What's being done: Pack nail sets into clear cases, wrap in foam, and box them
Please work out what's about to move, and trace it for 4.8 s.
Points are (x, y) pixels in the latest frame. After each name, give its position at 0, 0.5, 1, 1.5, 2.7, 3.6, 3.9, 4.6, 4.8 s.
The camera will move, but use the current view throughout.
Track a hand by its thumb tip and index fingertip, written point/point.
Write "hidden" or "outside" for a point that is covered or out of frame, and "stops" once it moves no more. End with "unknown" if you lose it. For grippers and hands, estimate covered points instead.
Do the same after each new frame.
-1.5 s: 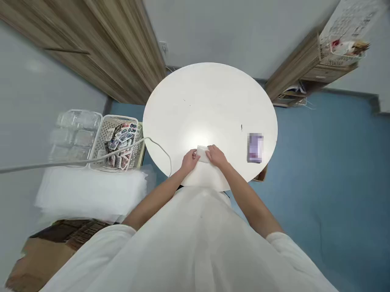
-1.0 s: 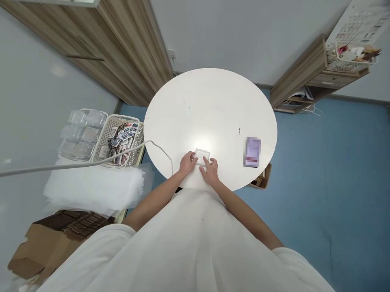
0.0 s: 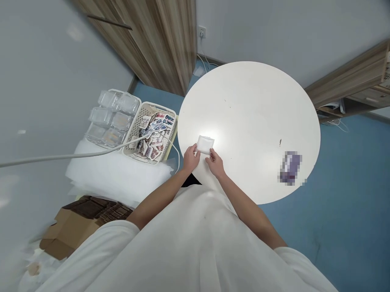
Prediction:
white foam-wrapped nail case: (205, 145) (192, 130) stops
brown cardboard mailer box: (68, 233) (68, 233) (68, 233) (68, 233) (68, 233) (89, 239) (91, 236) (93, 234) (100, 226)
left hand: (199, 152)/(197, 145) (188, 143)/(187, 132) (189, 144)/(187, 132) (189, 158)/(181, 144) (119, 240)/(103, 237) (115, 250)/(117, 241) (106, 252)/(112, 247) (111, 258)/(116, 250) (106, 258)/(92, 254)
right hand: (208, 158)/(210, 148) (193, 146)/(197, 134) (192, 148)/(197, 134) (202, 157)/(208, 139) (123, 231)/(118, 219) (113, 252)/(109, 245) (132, 246)/(128, 240) (118, 224)/(112, 211) (124, 219)/(114, 206)

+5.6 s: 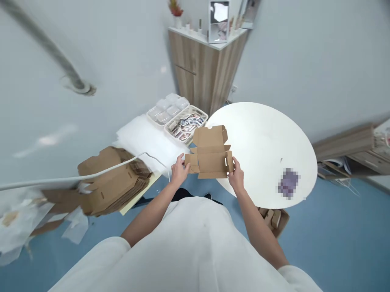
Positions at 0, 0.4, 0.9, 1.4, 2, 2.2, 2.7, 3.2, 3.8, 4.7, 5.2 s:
brown cardboard mailer box: (210, 154) (241, 164) (244, 158) (243, 158) (247, 160) (250, 157) (249, 158) (245, 161) (240, 162) stops
left hand: (188, 163)/(183, 153) (219, 159)/(218, 150) (223, 157)/(224, 149) (224, 170)/(228, 168) (228, 169)/(234, 170) (234, 171)/(242, 158) (235, 169)/(242, 157) (227, 171)/(234, 155) (225, 161)/(225, 157) (223, 161)/(224, 159) (223, 160)/(222, 161)
right hand: (231, 169)/(233, 157) (256, 184)/(251, 181) (254, 184)/(263, 184) (259, 171)/(266, 172) (263, 163)/(262, 162) (265, 161)/(261, 161) (262, 163)/(261, 161) (241, 182)/(249, 165) unknown

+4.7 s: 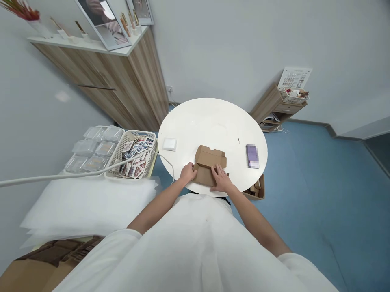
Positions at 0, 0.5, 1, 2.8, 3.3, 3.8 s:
brown cardboard mailer box: (208, 166) (208, 166) (210, 162) (211, 157) (218, 156) (221, 154)
left hand: (194, 171)/(194, 168) (193, 170)/(193, 171) (198, 169)/(194, 165) (207, 177)/(201, 158) (213, 172)/(206, 158) (216, 169)/(214, 161)
right hand: (211, 191)/(212, 167) (209, 190)/(211, 166) (212, 185)/(213, 163) (219, 171)/(223, 166) (227, 172)/(227, 165) (228, 172)/(231, 163)

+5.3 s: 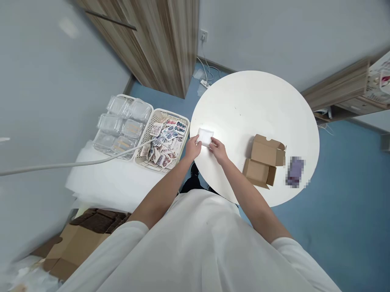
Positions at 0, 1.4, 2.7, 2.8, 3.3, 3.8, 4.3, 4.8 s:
white foam-wrapped nail case: (205, 137) (261, 172) (272, 185) (272, 185) hidden hidden hidden hidden
brown cardboard mailer box: (263, 162) (263, 162) (263, 176) (264, 179) (259, 179) (256, 176) (261, 171) (261, 168)
left hand: (200, 142)/(200, 135) (257, 181)/(253, 171) (253, 161)/(254, 159) (256, 166)/(256, 165) (247, 195)/(243, 168) (245, 183)/(248, 169) (254, 172)/(250, 165) (255, 167)/(250, 159)
right hand: (210, 145)/(211, 138) (255, 178)/(256, 166) (296, 174)/(276, 165) (293, 176)/(275, 168) (267, 196)/(275, 179) (264, 189)/(268, 175) (275, 175)/(271, 169) (281, 169)/(275, 164)

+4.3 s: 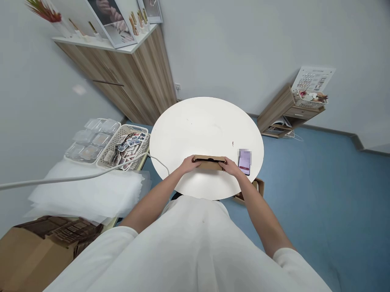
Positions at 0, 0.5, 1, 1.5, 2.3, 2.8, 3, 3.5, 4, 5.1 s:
brown cardboard mailer box: (209, 163) (208, 160) (207, 161) (208, 163) (209, 164) (208, 164) (209, 163) (207, 164) (199, 167) (202, 169)
left hand: (200, 163)/(200, 159) (200, 158)/(198, 153) (200, 159)/(199, 152) (200, 160)/(199, 152) (199, 163)/(200, 154) (199, 164)/(200, 158) (198, 159)/(195, 155) (198, 164)/(196, 158) (186, 172)/(187, 164) (181, 177)/(181, 162)
right hand: (220, 164)/(219, 161) (222, 157)/(219, 155) (222, 163)/(219, 160) (220, 170)/(219, 161) (223, 166)/(221, 157) (221, 168)/(223, 156) (223, 163)/(224, 156) (220, 165)/(221, 160) (209, 179)/(211, 171) (200, 182)/(206, 169)

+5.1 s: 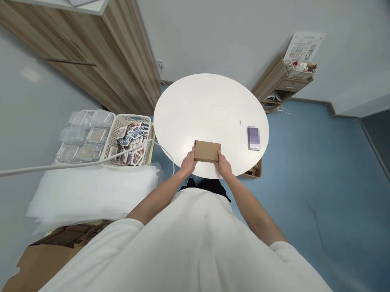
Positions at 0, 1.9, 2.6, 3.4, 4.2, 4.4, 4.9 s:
brown cardboard mailer box: (207, 152) (254, 165) (254, 165) hidden hidden hidden hidden
right hand: (216, 163)/(219, 150) (289, 178)/(292, 176) (260, 162)/(256, 158) (164, 170)/(162, 165) (129, 132)/(127, 129) (125, 132)/(125, 130) (125, 134)/(125, 131)

